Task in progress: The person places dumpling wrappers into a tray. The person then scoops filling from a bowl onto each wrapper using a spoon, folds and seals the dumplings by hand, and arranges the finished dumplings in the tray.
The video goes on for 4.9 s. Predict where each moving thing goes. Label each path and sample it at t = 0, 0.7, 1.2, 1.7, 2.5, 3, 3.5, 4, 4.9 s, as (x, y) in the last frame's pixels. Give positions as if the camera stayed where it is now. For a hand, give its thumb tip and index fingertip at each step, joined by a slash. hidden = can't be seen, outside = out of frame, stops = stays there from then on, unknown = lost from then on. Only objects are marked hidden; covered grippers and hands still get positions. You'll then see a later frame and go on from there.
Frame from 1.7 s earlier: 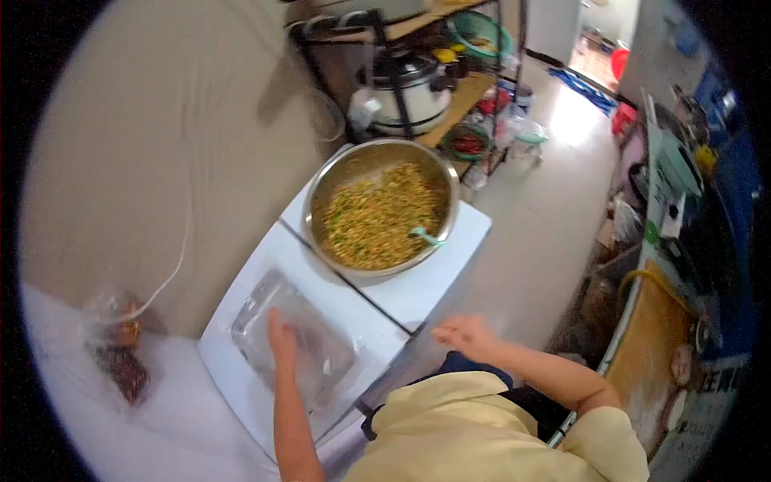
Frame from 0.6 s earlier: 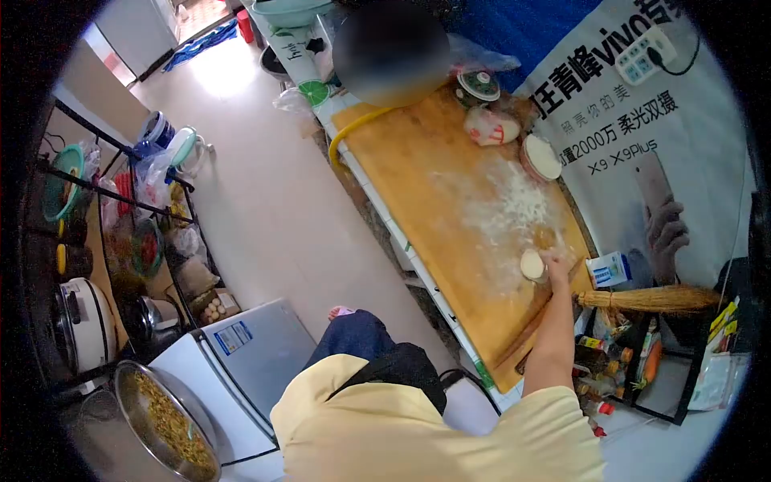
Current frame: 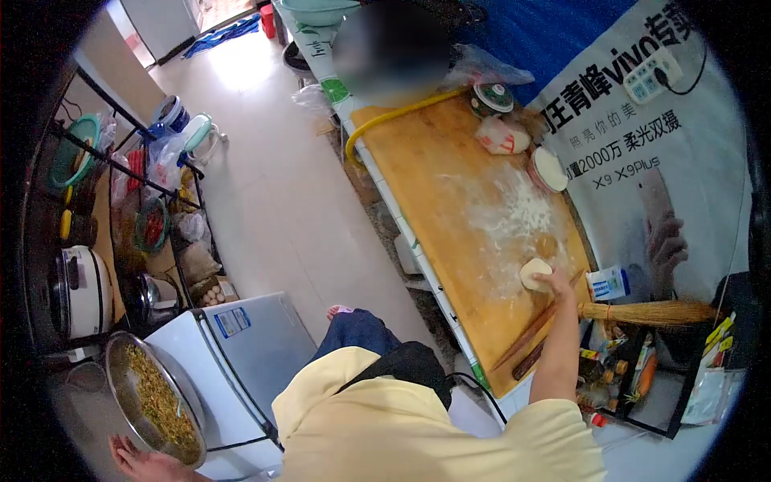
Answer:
stack of round dumpling wrappers: (535, 275) (198, 382) outside outside stops
mint green plastic spoon: (181, 408) (181, 408) (181, 408) (181, 408) (181, 408) (181, 408) (181, 408) (181, 408) (150, 388)
left hand: (117, 451)/(110, 441) (204, 429)/(194, 383) outside outside outside outside outside outside outside
right hand: (533, 273)/(539, 268) (224, 368)/(210, 339) outside outside/(248, 468) outside (137, 397)/(143, 393) (146, 378)/(153, 376) (155, 382)/(159, 381) (151, 385)/(149, 382)

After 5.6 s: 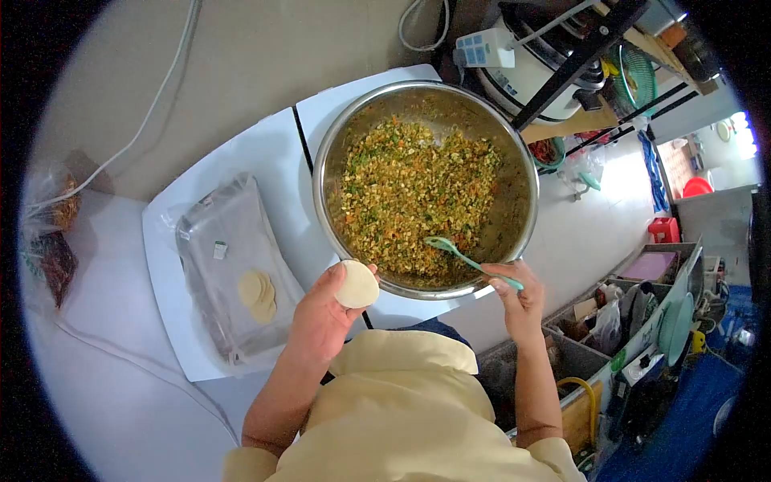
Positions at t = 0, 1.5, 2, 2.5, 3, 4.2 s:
mint green plastic spoon: (471, 263) (478, 254) (444, 266) (443, 273) (471, 266) (457, 251)
single dumpling wrapper: (355, 284) (417, 242) (412, 232) (403, 228) (403, 231) (423, 253)
left hand: (334, 269)/(355, 264) (393, 228)/(418, 220) (390, 217)/(416, 204) (387, 221)/(411, 211) (383, 216)/(407, 206) (405, 234)/(430, 225)
right hand: (494, 280)/(491, 268) (521, 274)/(504, 263) (455, 315)/(454, 296) (459, 322)/(451, 302) (485, 301)/(483, 278) (464, 262)/(467, 242)

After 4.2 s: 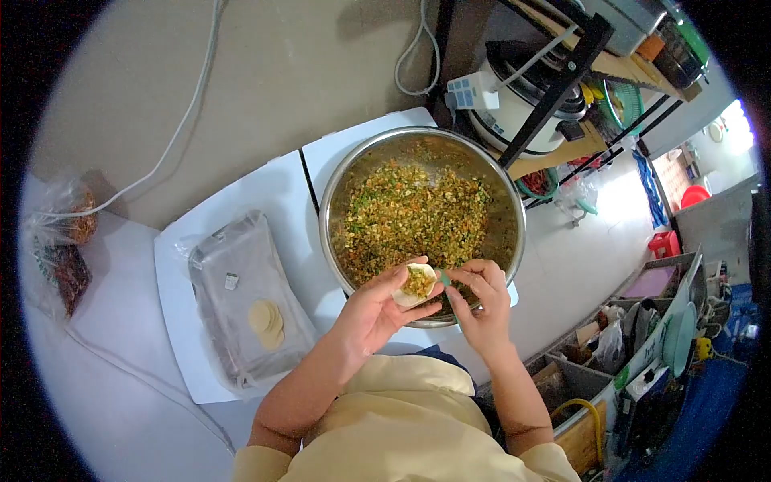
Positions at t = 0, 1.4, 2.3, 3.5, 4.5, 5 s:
single dumpling wrapper: (416, 284) (418, 292) (427, 296) (429, 307) stops
left hand: (399, 268)/(422, 260) (410, 282)/(431, 268) (436, 321)/(441, 273) (433, 319)/(442, 286) (434, 318)/(427, 259) (430, 317)/(440, 290)
right hand: (452, 291)/(454, 274) (439, 313)/(438, 302) (441, 315)/(447, 298) (436, 309)/(448, 299) (438, 317)/(443, 301) (437, 309)/(448, 298)

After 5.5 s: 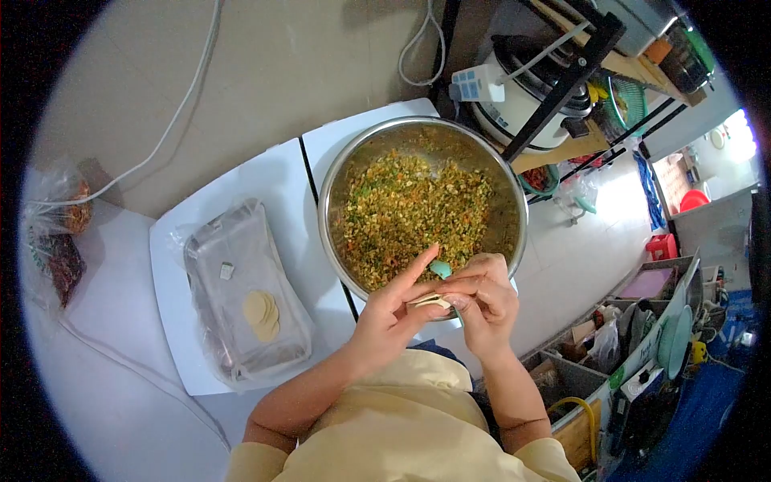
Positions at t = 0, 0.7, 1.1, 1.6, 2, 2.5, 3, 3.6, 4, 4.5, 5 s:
mint green plastic spoon: (441, 270) (460, 319) (458, 319) (456, 318) (458, 320) (464, 328) (463, 327) (462, 323) (461, 319) (459, 314) (458, 307)
single dumpling wrapper: (429, 301) (417, 297) (416, 289) (419, 278) (424, 279) (428, 285) (432, 297) (430, 295) (418, 288) (417, 289) (429, 292)
left hand: (441, 309)/(430, 246) (436, 302)/(422, 242) (437, 296)/(429, 245) (432, 290)/(438, 279) (433, 291)/(442, 281) (435, 294)/(444, 293) (436, 297)/(447, 297) (433, 304)/(444, 298) (433, 301)/(440, 284) (434, 300)/(439, 277) (434, 305)/(436, 270)
right hand: (443, 298)/(442, 282) (441, 294)/(437, 280) (436, 286)/(430, 276) (434, 267)/(430, 261) (436, 270)/(428, 264) (431, 276)/(427, 269) (432, 276)/(430, 273) (428, 285)/(420, 274) (425, 278)/(417, 270) (434, 281)/(420, 262) (450, 293)/(441, 265)

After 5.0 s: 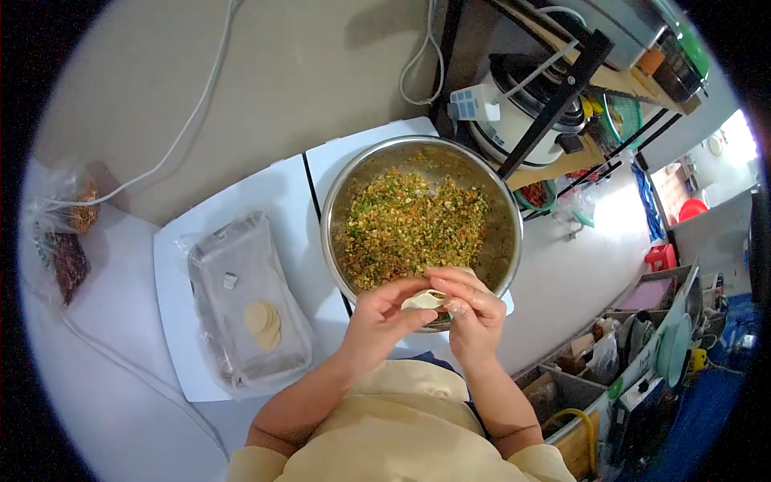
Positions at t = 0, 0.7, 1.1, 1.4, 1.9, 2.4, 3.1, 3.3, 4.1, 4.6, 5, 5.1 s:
mint green plastic spoon: (451, 316) (447, 303) (442, 292) (445, 297) (439, 285) (456, 323) (456, 321) (456, 320) hidden hidden (422, 326) (452, 314)
single dumpling wrapper: (424, 301) (419, 305) (420, 310) (425, 312) (427, 314) (428, 308) (416, 306) (411, 292) (405, 286) (391, 297) (360, 324) (345, 320)
left hand: (429, 314)/(431, 282) (424, 318)/(428, 286) (423, 322)/(432, 290) (425, 324)/(432, 295) (435, 327)/(439, 301) (437, 321)/(440, 298) (432, 319)/(436, 302) (417, 301)/(418, 283) (410, 296)/(413, 276) (396, 308)/(403, 291) (371, 338)/(372, 294) (356, 334)/(357, 295)
right hand: (443, 302)/(435, 277) (453, 322)/(450, 305) (443, 323)/(444, 308) (441, 320)/(450, 296) (444, 306)/(445, 295) (442, 303)/(441, 293) (436, 296)/(430, 285) (448, 288)/(445, 297) (430, 304)/(426, 317) (419, 307)/(417, 324) (377, 316)/(373, 307) (354, 319)/(352, 306)

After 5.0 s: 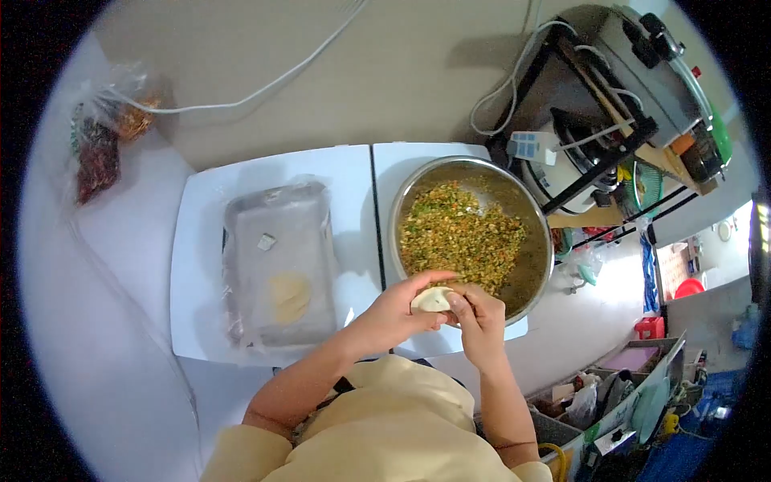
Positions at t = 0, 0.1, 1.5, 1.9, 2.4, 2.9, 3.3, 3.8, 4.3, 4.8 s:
mint green plastic spoon: (458, 324) (488, 317) (486, 312) (486, 312) (486, 312) (486, 312) (486, 312) (512, 299) (473, 291) (476, 286)
single dumpling wrapper: (432, 299) (414, 295) (310, 207) stops
single dumpling wrapper: hidden hidden hidden hidden hidden hidden (284, 277) (299, 289) (383, 289) (390, 273)
left hand: (444, 312)/(450, 274) (419, 310)/(429, 275) (306, 215)/(300, 206) (286, 275)/(281, 269) (288, 285)/(277, 278) (299, 282)/(303, 275) (285, 278)/(286, 275) (287, 269)/(293, 268) (375, 271)/(385, 272) (384, 262)/(394, 257)
right hand: (451, 294)/(445, 287) (426, 294)/(424, 283) (390, 332)/(385, 311) (534, 316)/(526, 309) (541, 324)/(534, 318) (540, 321)/(531, 316) (513, 336)/(514, 309) (521, 308)/(519, 301) (486, 298)/(482, 293) (501, 284)/(491, 283)

